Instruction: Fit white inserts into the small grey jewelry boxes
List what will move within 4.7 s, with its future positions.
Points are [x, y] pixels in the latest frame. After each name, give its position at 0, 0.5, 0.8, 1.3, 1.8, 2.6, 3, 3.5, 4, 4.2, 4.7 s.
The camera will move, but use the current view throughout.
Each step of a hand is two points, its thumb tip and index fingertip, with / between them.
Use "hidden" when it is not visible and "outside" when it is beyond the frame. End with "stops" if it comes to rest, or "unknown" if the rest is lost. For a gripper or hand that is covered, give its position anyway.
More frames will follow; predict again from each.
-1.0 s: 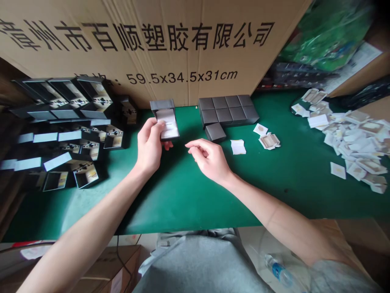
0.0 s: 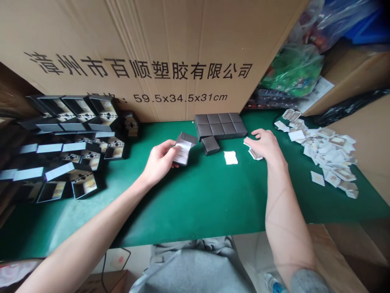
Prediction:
grey hinged jewelry box: [184, 150] [183, 147] [184, 148] [181, 145] [178, 143] [166, 140] [167, 141] [170, 140] [178, 142] [180, 142] [185, 147]
white square insert pad: hidden hidden [232, 136] [191, 155] [190, 156] [190, 152] [197, 149] [196, 149] [194, 150] [194, 150] [185, 150]
left hand: [181, 146]/[181, 152] [180, 146]/[180, 151] [181, 146]/[180, 152] [179, 144]/[178, 149] [176, 142]/[176, 148] [175, 139]/[172, 140] [181, 142]/[174, 142] [184, 147]/[175, 143] [182, 145]/[184, 140] [182, 148]/[185, 143] [185, 152]/[188, 147]
right hand: [247, 140]/[250, 135] [258, 133]/[254, 129] [241, 129]/[233, 123] [195, 150]/[193, 144] [189, 158]/[185, 155] [191, 157]/[197, 152] [194, 154]/[193, 142] [193, 154]/[192, 142] [195, 153]/[192, 143] [197, 152]/[190, 145] [194, 161]/[184, 156]

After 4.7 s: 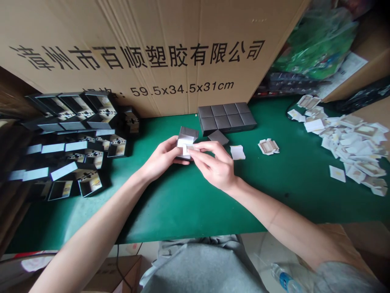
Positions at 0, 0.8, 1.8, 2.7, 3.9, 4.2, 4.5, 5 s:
grey hinged jewelry box: [187, 142] [190, 144] [192, 150] [191, 152] [195, 160] [196, 159] [197, 159] [198, 155]
white square insert pad: [186, 147] [187, 145] hidden hidden hidden hidden hidden [202, 149]
left hand: [187, 148]/[191, 142] [193, 152]/[193, 144] [194, 152]/[195, 148] [195, 155]/[194, 152] [198, 171]/[196, 164] [197, 173]/[197, 164] [196, 177]/[197, 164] [198, 175]/[195, 160]
right hand: [196, 158]/[186, 154] [196, 153]/[185, 151] [197, 150]/[201, 137] [198, 152]/[194, 141] [195, 156]/[192, 145] [198, 154]/[193, 144] [200, 152]/[196, 140] [200, 149]/[203, 131]

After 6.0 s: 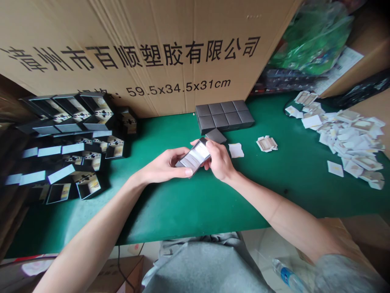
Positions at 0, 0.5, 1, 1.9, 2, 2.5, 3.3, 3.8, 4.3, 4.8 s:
white square insert pad: [200, 151] [200, 152] [198, 153] [194, 155] [194, 156] [191, 156] hidden hidden hidden hidden
left hand: [196, 173]/[195, 165] [193, 174]/[196, 166] [191, 167]/[194, 165] [193, 166]/[190, 164] [194, 166]/[189, 165] [194, 165]/[190, 166] stops
right hand: [207, 140]/[193, 150] [202, 140]/[186, 150] [202, 142]/[189, 153] [196, 149]/[189, 153] [196, 151]/[189, 153] [193, 156]/[188, 152] stops

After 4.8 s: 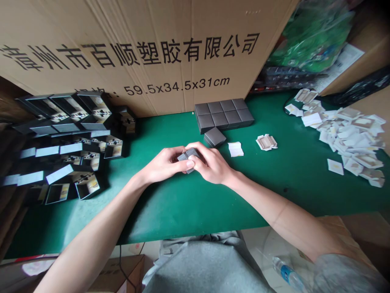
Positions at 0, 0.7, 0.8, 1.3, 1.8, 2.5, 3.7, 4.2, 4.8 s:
grey hinged jewelry box: [188, 159] [188, 158] [187, 158] [187, 158] [191, 149] [233, 117] [221, 135] stops
thin white liner piece: [236, 149] [236, 149] [236, 149] [236, 149] [236, 149] [236, 149] [232, 147] [229, 145] [220, 156]
left hand: [196, 163]/[190, 164] [195, 163]/[190, 164] [195, 163]/[191, 163] [193, 164]/[191, 162] [190, 163]/[190, 148] [192, 153]/[197, 150] [197, 166]/[203, 158] [198, 167]/[203, 159] [202, 167]/[206, 161]
right hand: [190, 158]/[186, 153] [188, 159]/[185, 153] [190, 157]/[185, 153] [187, 159]/[185, 153] [187, 158]/[194, 133] [229, 128]/[232, 102] [229, 143]/[237, 144] [230, 147]/[234, 149] [224, 152]/[218, 147]

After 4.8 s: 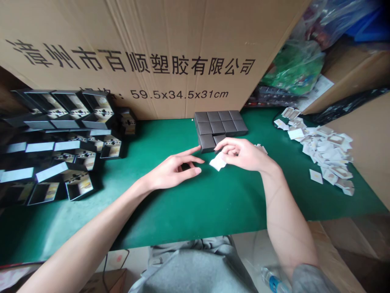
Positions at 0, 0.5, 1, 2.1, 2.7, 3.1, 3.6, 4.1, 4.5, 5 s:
thin white liner piece: [218, 161] [196, 167] hidden hidden [160, 128] [163, 131] [170, 146] [165, 157] [159, 168] [161, 159]
grey hinged jewelry box: [98, 107] [98, 107] [98, 107] [162, 153] [169, 153] [164, 159] [160, 169] [158, 156] [163, 164] [169, 165]
left hand: [201, 171]/[204, 165] [198, 171]/[192, 176] [190, 170]/[192, 161] [176, 151]/[174, 152] [164, 133]/[165, 137] [164, 133]/[165, 142] [175, 146]/[175, 157] [152, 124]/[165, 141] [155, 126]/[170, 151] [160, 130]/[177, 151]
right hand: [222, 157]/[217, 153] [198, 160]/[193, 156] [143, 152]/[137, 151] [165, 175]/[163, 173] [170, 169]/[170, 170] [167, 176]/[168, 170] [175, 152]/[182, 160] [178, 163]/[178, 166] [173, 173]/[166, 173] [176, 164]/[170, 164]

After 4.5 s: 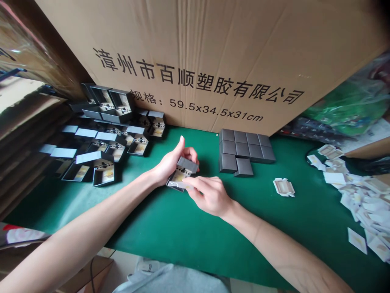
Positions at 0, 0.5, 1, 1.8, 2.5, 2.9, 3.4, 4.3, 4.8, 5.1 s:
thin white liner piece: [182, 181] [185, 172] [191, 163] [201, 158] [199, 159] stops
grey hinged jewelry box: [182, 173] [188, 176] [190, 175] [200, 157] [199, 155] [199, 156] [202, 158] stops
left hand: [185, 135]/[192, 161] [189, 140]/[199, 163] [189, 147]/[191, 156] [194, 177]/[204, 141] [196, 175]/[201, 140] [201, 171]/[202, 145] [202, 168]/[207, 142] [201, 165]/[207, 145] stops
right hand: [190, 186]/[183, 183] [195, 177]/[189, 175] [201, 167]/[194, 169] [206, 163]/[199, 162] [206, 163]/[201, 160] [205, 165]/[201, 161] [203, 164]/[198, 163] stops

